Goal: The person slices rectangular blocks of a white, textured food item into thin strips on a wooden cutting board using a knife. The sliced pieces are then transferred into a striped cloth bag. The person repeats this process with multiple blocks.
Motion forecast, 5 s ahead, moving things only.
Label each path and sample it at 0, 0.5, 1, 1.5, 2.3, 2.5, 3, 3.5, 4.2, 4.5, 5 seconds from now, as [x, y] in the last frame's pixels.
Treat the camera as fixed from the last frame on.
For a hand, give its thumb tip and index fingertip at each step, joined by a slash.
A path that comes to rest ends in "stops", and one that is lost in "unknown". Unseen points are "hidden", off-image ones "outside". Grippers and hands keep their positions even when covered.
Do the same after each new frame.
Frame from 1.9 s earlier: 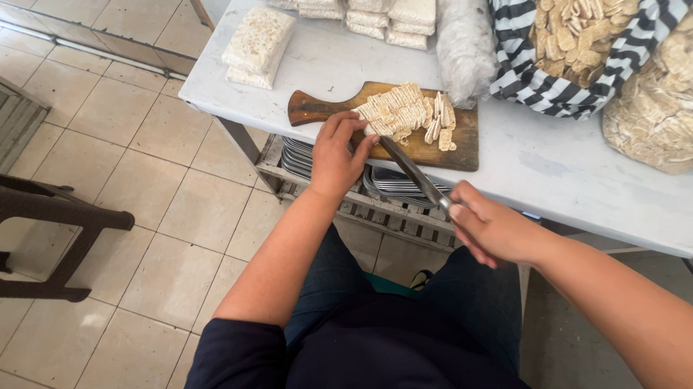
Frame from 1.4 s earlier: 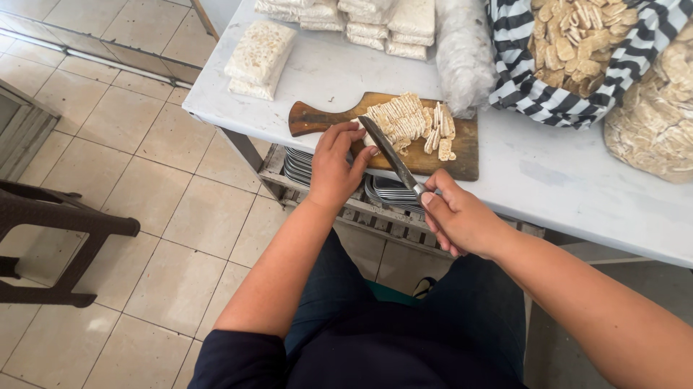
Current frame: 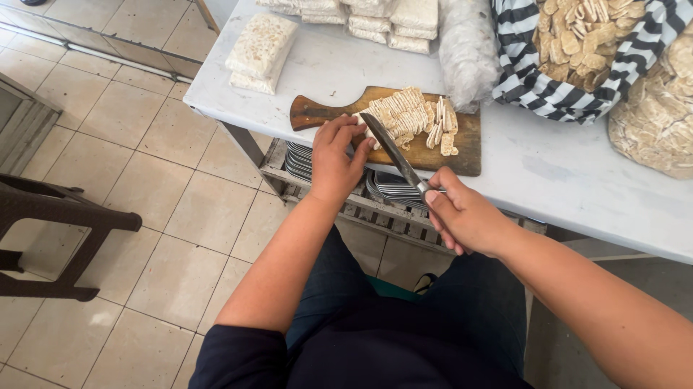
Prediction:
knife with wooden handle: [412, 175] [392, 159] [431, 197] [408, 177] [422, 189] [430, 191] [422, 183] [433, 179] [476, 203] [494, 204] [609, 178]
wooden cutting board: [403, 131] [403, 131] [403, 131] [403, 131] [403, 131] [403, 131] [403, 131] [403, 131] [407, 132] [397, 144] [461, 122]
pile of tempeh slices: [409, 118] [409, 118] [409, 118] [409, 118] [409, 118] [409, 118] [409, 118] [409, 118] [405, 122] [403, 132] [453, 109]
left hand: [371, 142]/[362, 129] [368, 141]/[362, 131] [369, 139]/[362, 131] [365, 138]/[359, 132] [364, 137]/[360, 133] [366, 140]/[362, 134] [365, 137]/[359, 131] [362, 139]/[360, 136] [338, 141]/[330, 116] [333, 156]/[321, 133] [362, 146]/[343, 116]
right hand: [428, 196]/[426, 196] [406, 177]/[407, 178] [449, 216]/[453, 222] [423, 198]/[423, 199] [440, 206]/[444, 214] [452, 207]/[449, 210] [442, 198]/[439, 201] [455, 196]/[451, 203] [502, 228]/[488, 232] [520, 232]/[503, 233] [623, 236]/[613, 215]

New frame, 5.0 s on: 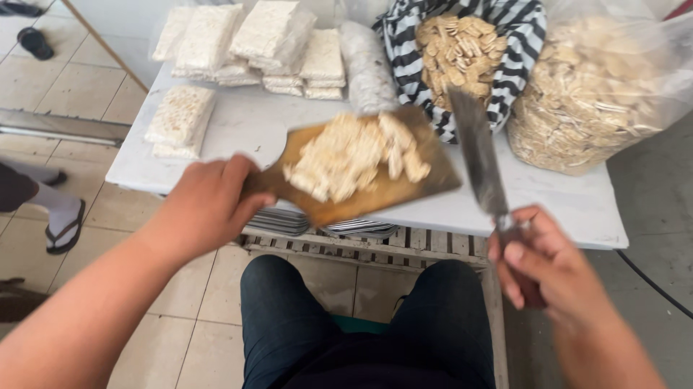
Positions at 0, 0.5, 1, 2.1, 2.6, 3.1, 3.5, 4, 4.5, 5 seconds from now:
knife with wooden handle: [493, 197] [453, 92] [468, 71] [496, 82] [494, 148] [500, 146] [507, 149] [511, 152] stops
wooden cutting board: [355, 168] [436, 57] [424, 46] [326, 154] [326, 187] [368, 167] stops
pile of tempeh slices: [353, 155] [448, 42] [460, 45] [460, 45] [460, 45] [460, 45] [482, 38] [479, 47] [478, 46] [482, 42]
left hand: [270, 201]/[249, 176] [378, 59]/[350, 28] [377, 43]/[354, 9] [243, 173]/[229, 156] [253, 204]/[245, 187] [314, 147]/[315, 119] [500, 68]/[501, 17] [484, 15]/[476, 7] [464, 44]/[468, 23] [452, 63]/[466, 35]
right hand: [512, 248]/[505, 229] [479, 119]/[470, 116] [487, 89]/[483, 90] [514, 110]/[511, 103] [507, 180]/[502, 169] [510, 181]/[509, 167] [514, 183]/[510, 169] [518, 184]/[512, 170] stops

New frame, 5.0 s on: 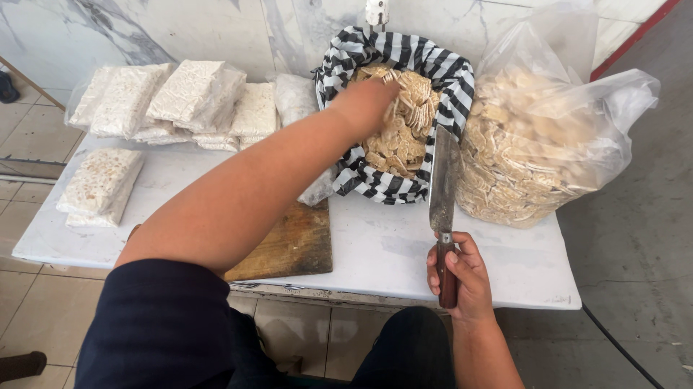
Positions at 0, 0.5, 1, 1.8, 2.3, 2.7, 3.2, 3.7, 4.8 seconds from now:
knife with wooden handle: [442, 216] [445, 215] [430, 212] [415, 207] [292, 314] [293, 321] [306, 326] [311, 341] [345, 325]
pile of tempeh slices: [409, 100] [407, 101] [386, 104] hidden hidden hidden hidden hidden hidden
small wrapped tempeh block: [101, 180] [101, 180] [101, 180] [124, 165] [228, 225] [245, 232] [247, 237] [257, 239] [117, 192]
left hand: [378, 123]/[390, 95] [378, 112]/[382, 94] [382, 119]/[373, 100] [117, 184]/[84, 163] [181, 231]/[205, 210] [199, 237]/[222, 213] [203, 240]/[229, 215] [220, 236]/[222, 218] [109, 180]/[83, 171]
right hand: [451, 253]/[443, 236] [453, 253]/[444, 236] [438, 250]/[434, 234] [425, 253]/[426, 244] [307, 348]/[307, 331] [312, 353]/[311, 347] [323, 361]/[317, 342] [323, 376]/[320, 330] [356, 358]/[349, 324]

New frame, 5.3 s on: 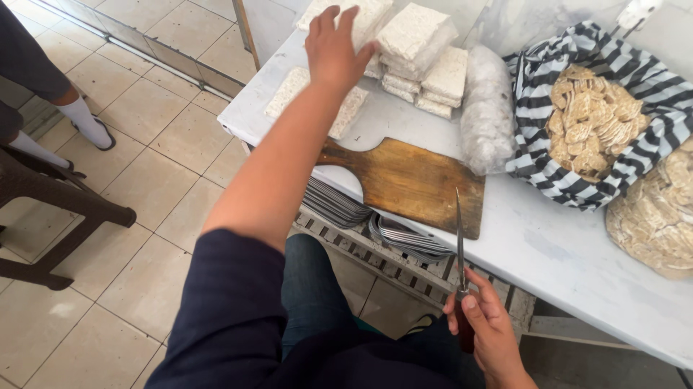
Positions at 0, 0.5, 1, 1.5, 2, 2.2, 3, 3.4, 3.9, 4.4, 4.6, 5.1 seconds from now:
knife with wooden handle: [460, 268] [464, 267] [442, 266] [453, 275] [454, 276] [453, 276] [451, 281] [452, 279] [452, 268] [455, 251] [453, 260] [455, 266]
large wrapped tempeh block: [363, 16] [357, 6] [476, 171] [506, 199] [524, 210] [531, 211] [526, 202] [537, 206] [514, 207] [504, 216] [518, 209] [514, 211]
left hand: [373, 48]/[354, 11] [324, 28]/[325, 12] [414, 156]/[415, 143] [426, 171]/[430, 145] [437, 163]/[431, 140] [437, 164]/[427, 136] [431, 161]/[430, 146] [437, 169]/[431, 144] [440, 177]/[434, 161] [436, 188]/[440, 169] [434, 171]/[421, 142] [444, 180]/[435, 155]
right hand: [468, 297]/[462, 271] [469, 293]/[465, 267] [452, 297]/[443, 261] [462, 304]/[455, 268] [463, 311]/[456, 274] [463, 311]/[456, 274] [462, 313]/[456, 277] [461, 310]/[458, 273] [461, 300]/[460, 259] [466, 281]/[466, 250] [463, 294]/[466, 253] [467, 299]/[468, 259]

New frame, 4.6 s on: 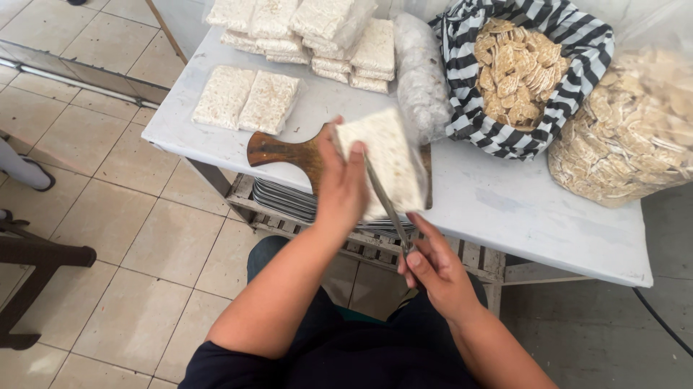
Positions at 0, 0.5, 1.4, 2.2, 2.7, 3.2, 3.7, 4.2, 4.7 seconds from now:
knife with wooden handle: [398, 227] [403, 232] [404, 233] [404, 237] [410, 231] [390, 202] [378, 187] [365, 179] [359, 172]
large wrapped tempeh block: [382, 165] [389, 170] [385, 174] [384, 176] [388, 181] [397, 192] [390, 187] [380, 180] [375, 182]
left hand: [357, 144]/[342, 119] [369, 151]/[358, 129] [360, 153]/[354, 136] [352, 136]/[367, 136] [361, 144]/[374, 145] [367, 154]/[380, 155] [356, 152]/[370, 148] [340, 154]/[356, 148] [338, 154]/[351, 144]
right hand: [412, 257]/[411, 217] [418, 260]/[415, 222] [418, 261]/[415, 227] [419, 264]/[417, 227] [421, 257]/[418, 223] [418, 239]/[409, 217] [409, 225]/[402, 197] [396, 212]/[388, 181] [387, 199]/[378, 181]

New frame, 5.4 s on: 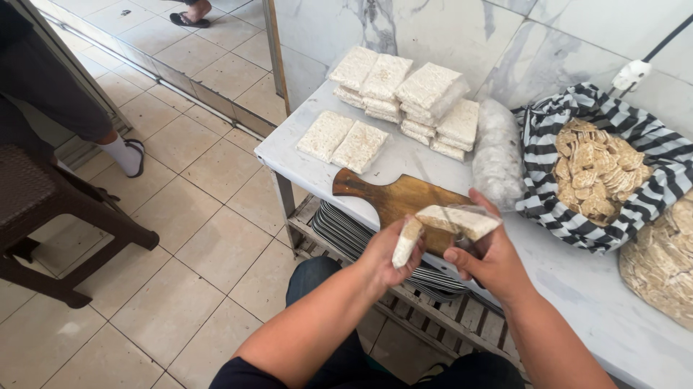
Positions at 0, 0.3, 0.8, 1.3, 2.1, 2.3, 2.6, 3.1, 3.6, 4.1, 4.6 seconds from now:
knife with wooden handle: [460, 232] [469, 195] [489, 166] [520, 156] [527, 134] [530, 130] [522, 122] [484, 117] [486, 124] [509, 141] [542, 164]
large wrapped tempeh block: [442, 223] [438, 215] [436, 210] [454, 211] [455, 189] [453, 179] [445, 168] [424, 157] [429, 161] [449, 171] [483, 185]
left hand: [405, 216]/[423, 221] [414, 213]/[423, 235] [416, 215]/[426, 236] [436, 219]/[445, 236] [441, 220]/[439, 226] [432, 217]/[433, 221] [413, 213]/[400, 183] [360, 171]/[368, 162] [333, 164]/[342, 159] [305, 160]/[315, 154] [303, 165]/[315, 158]
right hand: [447, 254]/[471, 195] [449, 239]/[471, 181] [453, 203]/[484, 163] [472, 193]/[502, 166] [471, 168]/[499, 152] [474, 157]/[500, 147] [466, 151]/[488, 144] [434, 144]/[454, 131] [434, 149]/[453, 139] [456, 162]/[476, 151] [491, 177]/[511, 167]

